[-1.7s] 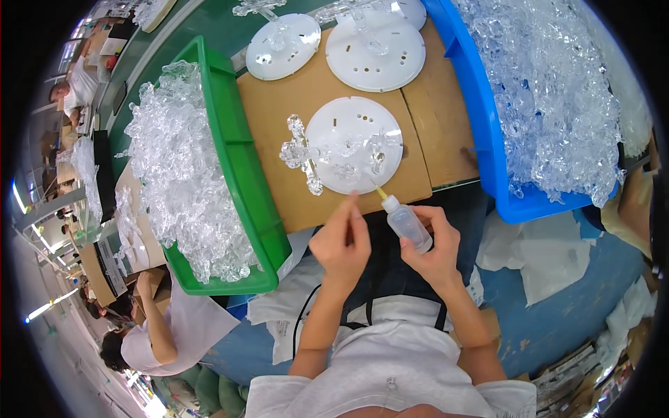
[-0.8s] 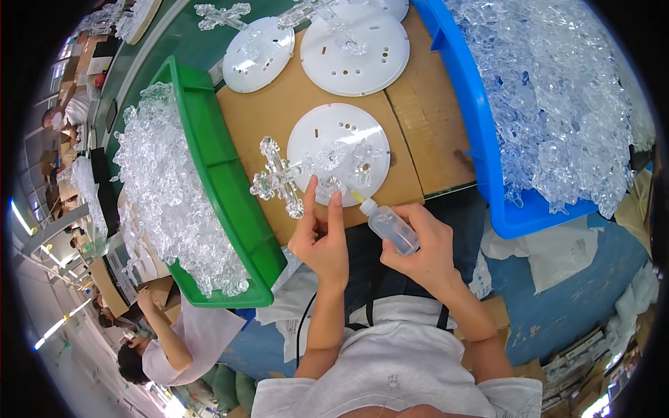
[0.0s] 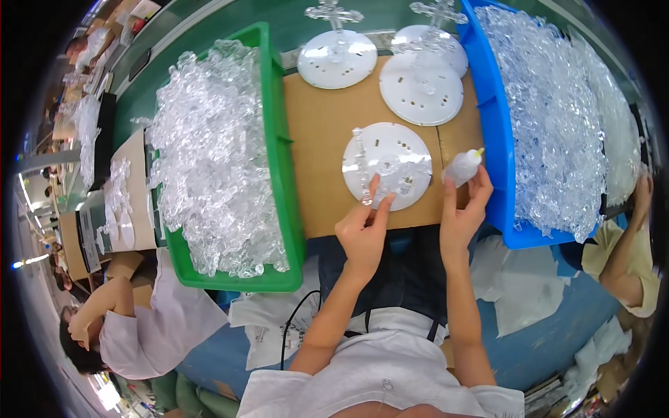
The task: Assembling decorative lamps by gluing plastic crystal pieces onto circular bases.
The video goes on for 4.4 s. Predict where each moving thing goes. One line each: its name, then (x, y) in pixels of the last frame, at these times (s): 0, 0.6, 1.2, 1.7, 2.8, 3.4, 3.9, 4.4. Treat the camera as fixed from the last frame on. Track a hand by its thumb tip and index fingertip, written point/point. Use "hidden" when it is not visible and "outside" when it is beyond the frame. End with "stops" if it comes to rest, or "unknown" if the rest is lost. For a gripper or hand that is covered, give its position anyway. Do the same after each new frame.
glue squeeze bottle with yellow nozzle: (462, 167) (475, 177) (436, 247) (414, 262) (471, 176) (458, 160) stops
white round lamp base with crystal cross: (387, 166) (386, 166) (391, 172) (397, 177) (396, 179) (372, 183) outside outside
left hand: (387, 198)/(372, 177) (366, 215)/(359, 196) (379, 226)/(381, 205) (381, 236)/(389, 213) (379, 234)/(387, 213) (366, 231)/(372, 211) (371, 192)/(361, 162) (359, 189)/(353, 161)
right hand: (444, 181)/(473, 165) (456, 184)/(487, 173) (426, 257)/(446, 230) (408, 272)/(419, 250) (452, 188)/(483, 173) (415, 204)/(393, 188) outside outside

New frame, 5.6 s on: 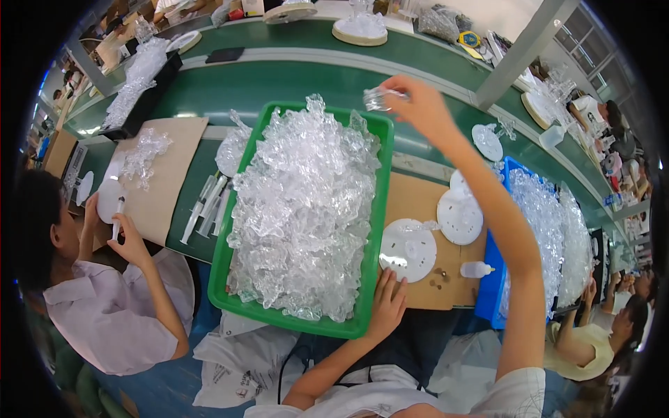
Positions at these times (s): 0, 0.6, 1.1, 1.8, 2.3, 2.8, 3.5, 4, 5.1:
white round lamp base with crystal cross: (407, 250) (413, 259) (416, 259) (421, 261) (421, 259) (421, 259) (414, 255) (402, 258) (406, 259)
clear crystal figurine: (379, 99) (407, 272) (404, 264) (422, 264) (408, 262) (409, 260) (405, 261) (401, 254) (401, 254)
right hand: (385, 105)/(382, 96) (411, 283)/(415, 265) (407, 272)/(411, 256) (428, 267)/(433, 253) (408, 271)/(415, 256) (408, 269)/(414, 255) (410, 270)/(417, 254) (511, 211)/(518, 206) (417, 274)/(426, 275)

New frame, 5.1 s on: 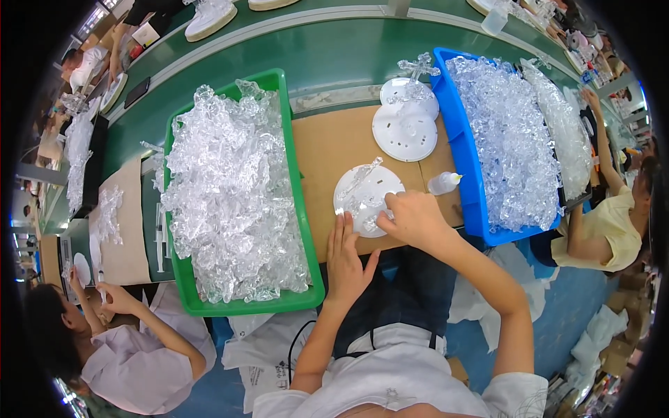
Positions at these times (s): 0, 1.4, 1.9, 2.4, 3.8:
glue squeeze bottle with yellow nozzle: (443, 183) (443, 183) (419, 257) (409, 251) (412, 253)
white round lamp base with crystal cross: (369, 200) (371, 198) (372, 192) hidden (386, 191)
clear crystal figurine: (352, 199) (355, 196) (358, 195) hidden (378, 201)
small clear crystal piece: (376, 218) (379, 215) (383, 207) hidden (402, 200)
left hand: (376, 251)/(363, 224) (381, 252)/(371, 219) (384, 245)/(373, 214) unknown
right hand: (383, 212)/(395, 210) (425, 205)/(455, 188) (404, 265)/(417, 250) (394, 261)/(407, 248) (399, 262)/(410, 250)

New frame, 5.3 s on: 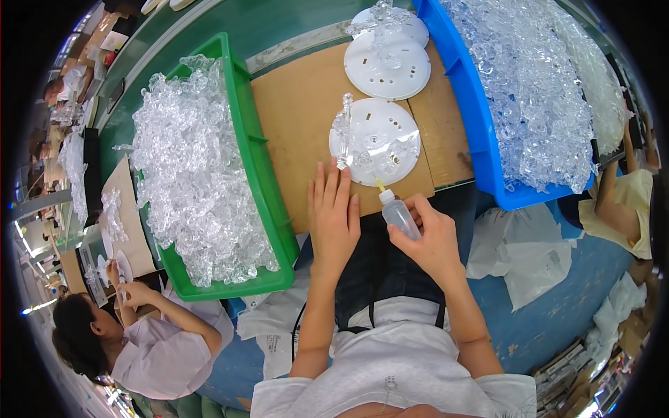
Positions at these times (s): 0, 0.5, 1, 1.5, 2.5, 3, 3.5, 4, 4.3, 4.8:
glue squeeze bottle with yellow nozzle: (398, 216) (407, 225) (414, 223) (418, 221) (414, 217) (413, 216) (416, 215) (433, 172) (436, 141) (436, 146)
white round lamp base with crystal cross: (375, 142) (384, 145) (384, 141) (382, 141) (398, 138) (396, 139) (396, 138) (393, 138) (390, 140) (369, 143)
clear crystal figurine: (366, 158) (380, 162) (391, 158) (392, 155) (397, 145) (395, 144) (397, 144) (393, 142) (389, 146) (382, 155)
small clear crystal piece: (399, 147) (410, 146) (409, 133) (406, 129) (416, 129) (415, 128) (417, 130) (415, 129) (413, 131) (395, 126)
left hand: (352, 196)/(346, 166) (371, 208)/(365, 181) (372, 207)/(373, 179) (373, 203)/(375, 179) (391, 167)/(387, 161) (386, 164)/(385, 162) (389, 164)/(386, 167) (395, 163)/(389, 169) (393, 170)/(397, 152) (355, 223)/(361, 207)
right hand: (392, 228)/(405, 211) (401, 235)/(414, 219) (409, 232)/(420, 217) (411, 229)/(422, 214) (409, 229)/(421, 213) (408, 227)/(420, 210) (411, 227)/(423, 211) (426, 187)/(445, 164) (422, 153)/(449, 133) (415, 203)/(426, 162)

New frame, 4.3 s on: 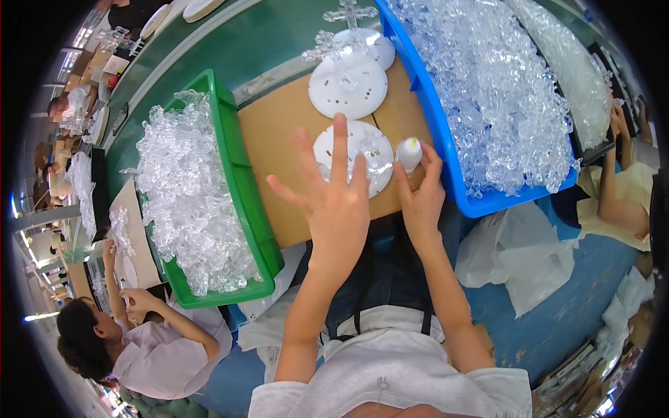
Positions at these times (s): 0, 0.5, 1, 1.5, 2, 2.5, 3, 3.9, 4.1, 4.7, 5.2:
white round lamp base with crystal cross: (353, 159) (330, 164) (210, 91) (209, 50) stops
white round lamp base with crystal cross: (348, 87) (348, 87) (348, 87) (348, 87) (314, 138) (331, 140) (302, 157) (327, 158) (327, 158) (326, 157) (320, 160)
small clear crystal piece: (373, 148) (351, 147) hidden hidden hidden hidden hidden hidden hidden hidden hidden
clear crystal figurine: hidden hidden hidden hidden (187, 96) (191, 87) (321, 210) (308, 164) (309, 166) (300, 169) (300, 171)
left hand: (362, 186)/(364, 169) (336, 236)/(338, 222) (346, 223)/(345, 207) (348, 225)/(346, 207) (341, 202)/(322, 176) (345, 193)/(321, 169) (328, 226)/(317, 192) (351, 215)/(340, 188) (351, 215)/(339, 187) (353, 213)/(337, 185) (352, 213)/(330, 182)
right hand: (393, 167)/(419, 145) (375, 215)/(379, 177) (224, 46)/(233, 20) (269, 29)/(273, 8) (302, 104)/(291, 93) (196, 86)/(194, 75) (345, 216)/(336, 209) (318, 171)/(325, 150) (318, 174)/(327, 158) (313, 173)/(322, 160) (310, 174)/(320, 160)

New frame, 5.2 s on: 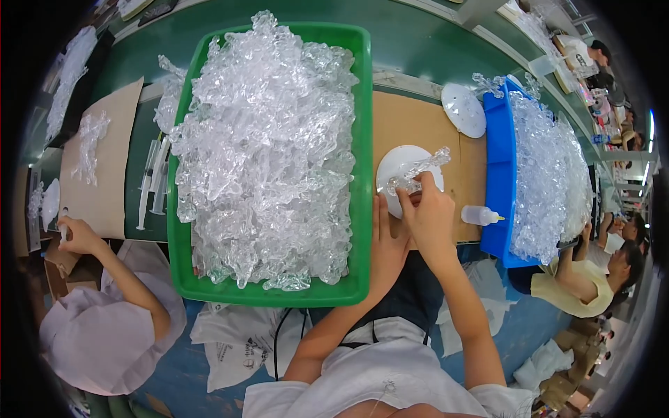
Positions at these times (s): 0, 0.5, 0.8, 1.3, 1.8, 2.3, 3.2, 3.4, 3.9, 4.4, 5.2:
glue squeeze bottle with yellow nozzle: (480, 215) (480, 215) (480, 215) (480, 215) (480, 215) (480, 215) (446, 258) (439, 257) (436, 251) (449, 244) (452, 253)
white round lamp base with crystal cross: (409, 181) (410, 176) (408, 181) (401, 181) (408, 181) (410, 180) (417, 184) (419, 184) (426, 184) (433, 184) (439, 185)
clear crystal figurine: (402, 185) (404, 182) (407, 179) (407, 179) (407, 179) (407, 179) (424, 185) (427, 185) (435, 189) (444, 193) (451, 195)
small clear crystal piece: hidden hidden hidden (557, 155) (420, 205) (410, 198) (414, 200) (417, 201) (427, 200) (437, 199) (444, 199)
left hand: (409, 236)/(407, 204) (411, 233)/(410, 198) (405, 232)/(401, 206) (396, 232)/(393, 207) (400, 232)/(395, 206) (402, 234)/(403, 198) (404, 236)/(407, 204) (405, 235)/(407, 204) unknown
right hand: (396, 189)/(411, 182) (403, 193)/(415, 175) (540, 152)/(545, 140) (550, 165)/(551, 148) (426, 210)/(431, 192) (414, 210)/(413, 198) (428, 266)/(445, 245) (421, 265)/(435, 245) (419, 257)/(431, 239) (434, 249)/(446, 233) (435, 260)/(446, 242)

